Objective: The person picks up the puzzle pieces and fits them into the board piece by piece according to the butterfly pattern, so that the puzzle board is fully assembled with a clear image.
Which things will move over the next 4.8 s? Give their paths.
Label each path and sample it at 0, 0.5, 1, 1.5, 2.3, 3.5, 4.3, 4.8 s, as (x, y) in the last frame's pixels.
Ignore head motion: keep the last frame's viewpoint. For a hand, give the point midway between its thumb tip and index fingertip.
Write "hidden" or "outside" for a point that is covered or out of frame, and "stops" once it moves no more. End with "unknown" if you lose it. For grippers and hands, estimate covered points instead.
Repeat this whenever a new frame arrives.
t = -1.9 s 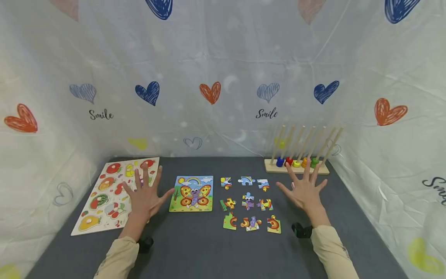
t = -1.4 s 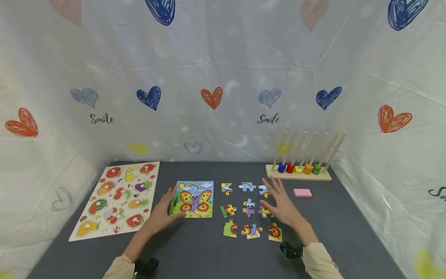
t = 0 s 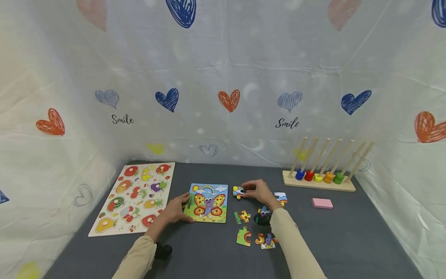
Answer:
sun corner puzzle piece: (239, 191) (222, 191) (207, 190) (197, 189) stops
right hand: (240, 191) (226, 191) (210, 191) (201, 191) (199, 191) (226, 190) (254, 195) (267, 192)

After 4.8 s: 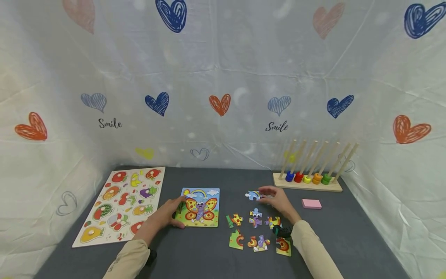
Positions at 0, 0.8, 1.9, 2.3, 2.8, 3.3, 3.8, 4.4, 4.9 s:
blue rainbow puzzle piece: (254, 195) (254, 195) (234, 190) (219, 191) (205, 193) (200, 193) stops
right hand: (258, 195) (257, 196) (238, 190) (222, 191) (207, 193) (202, 194) (201, 195) (219, 191) (252, 192)

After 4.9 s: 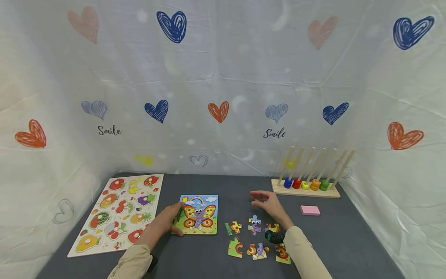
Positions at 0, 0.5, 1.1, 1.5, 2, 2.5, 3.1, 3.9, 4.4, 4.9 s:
cloud corner puzzle piece: (270, 206) (270, 206) (270, 205) (268, 204) (248, 200) (229, 199) (213, 201) stops
right hand: (250, 198) (270, 202) (272, 204) (271, 203) (253, 200) (232, 199) (215, 201) (210, 202) (205, 200) (205, 202)

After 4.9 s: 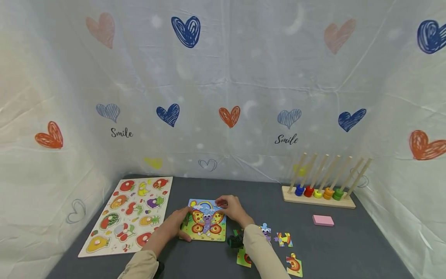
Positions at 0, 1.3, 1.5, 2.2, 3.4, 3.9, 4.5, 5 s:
tree and wing puzzle piece: hidden (242, 235) (241, 233) (209, 220) (194, 217) stops
right hand: (214, 208) (241, 235) (240, 233) (209, 220) (196, 217) (198, 216) (243, 215) (262, 233)

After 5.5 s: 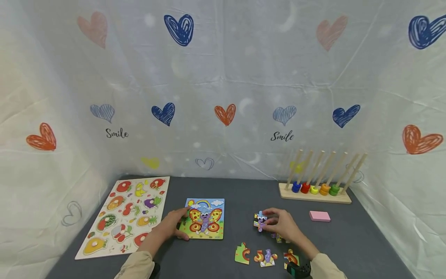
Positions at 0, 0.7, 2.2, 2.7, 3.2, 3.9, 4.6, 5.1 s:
purple butterfly face puzzle piece: (260, 221) (231, 217) (205, 217) stops
right hand: (260, 221) (234, 216) (204, 214) (202, 213) (200, 215) (210, 212) (260, 219) (281, 234)

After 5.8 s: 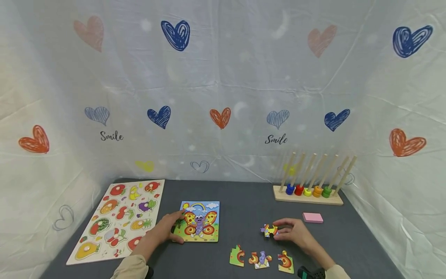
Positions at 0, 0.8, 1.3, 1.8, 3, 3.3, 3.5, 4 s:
yellow wing puzzle piece with purple tab: (270, 230) (232, 221) (214, 218) stops
right hand: (272, 231) (235, 221) (217, 218) (209, 218) (209, 218) (211, 217) (220, 220) (239, 248)

